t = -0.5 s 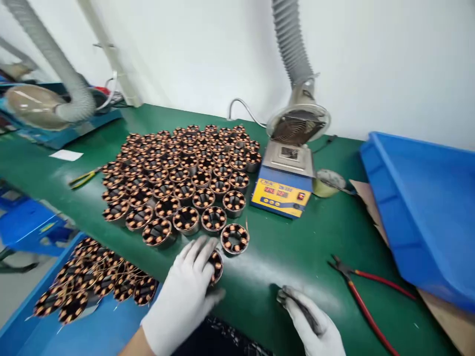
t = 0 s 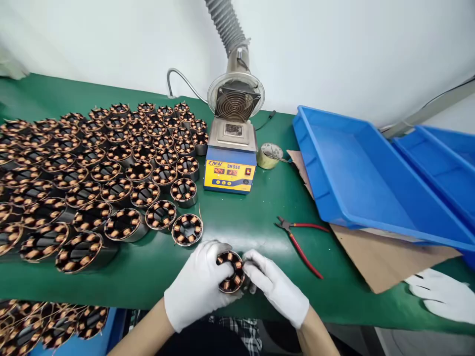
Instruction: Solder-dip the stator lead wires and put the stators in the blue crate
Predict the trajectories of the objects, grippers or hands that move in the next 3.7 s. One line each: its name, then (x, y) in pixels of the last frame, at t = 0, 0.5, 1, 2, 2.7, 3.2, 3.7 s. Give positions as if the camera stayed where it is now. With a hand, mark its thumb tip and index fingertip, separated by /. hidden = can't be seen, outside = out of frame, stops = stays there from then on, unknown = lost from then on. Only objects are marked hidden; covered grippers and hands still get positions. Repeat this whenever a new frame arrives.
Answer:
copper-wound stator: (229, 272) (230, 274) (234, 293) (225, 325) (231, 300) (232, 325) (232, 323)
red-handled cutting pliers: (297, 235) (295, 234) (291, 246) (280, 292) (282, 296) (283, 299) (279, 296)
left hand: (237, 284)/(235, 269) (239, 286)/(234, 270) (252, 328)/(247, 294) (212, 290)/(237, 289) (247, 348)/(266, 308) (226, 302)/(249, 294) (211, 329)/(227, 300)
right hand: (238, 264)/(244, 275) (297, 234)/(298, 240) (289, 244)/(288, 242) (295, 279)/(271, 263) unknown

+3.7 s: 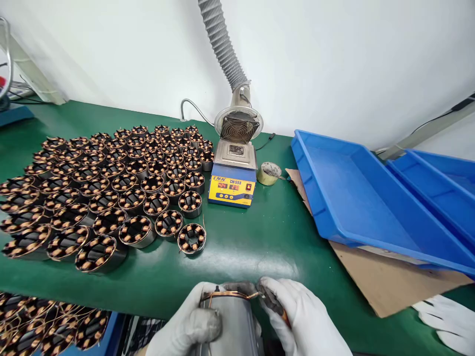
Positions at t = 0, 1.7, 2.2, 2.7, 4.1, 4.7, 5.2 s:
copper-wound stator: (230, 319) hidden (223, 321) (241, 319) (245, 281) (253, 281) (252, 273)
copper-wound stator: (191, 239) (191, 239) (191, 239) (191, 239) (191, 239) (202, 238) (212, 207)
red-handled cutting pliers: (276, 306) (275, 315) (273, 313) (271, 311) (308, 262) stops
right hand: (278, 304)/(261, 285) (259, 323)/(246, 304) unknown

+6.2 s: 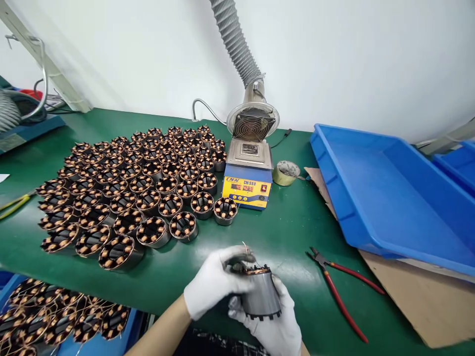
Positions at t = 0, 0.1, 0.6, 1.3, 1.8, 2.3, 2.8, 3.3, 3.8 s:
copper-wound stator: (259, 292) (255, 295) (236, 285) (241, 288) (240, 287) (241, 286) stops
left hand: (255, 287)/(252, 258) (249, 255)/(243, 256) (233, 240)/(237, 247) (232, 252)/(234, 242) (242, 258)/(234, 252) (234, 237)/(227, 235) (244, 254)/(233, 251) (240, 254)/(238, 258) (240, 248)/(237, 245)
right hand: (268, 273)/(242, 275) (266, 278)/(240, 282) (218, 291)/(250, 260) (222, 293)/(252, 259) (223, 292)/(250, 257) (223, 291)/(251, 257) (224, 289)/(250, 256) (225, 296)/(239, 262) (225, 294)/(254, 255)

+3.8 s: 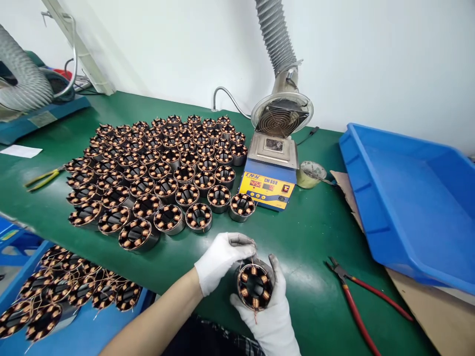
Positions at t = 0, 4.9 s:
copper-wound stator: (255, 284) (303, 233)
left hand: (259, 250)/(255, 245) (272, 286)/(285, 249)
right hand: (236, 291)/(268, 257) (301, 231)/(320, 201)

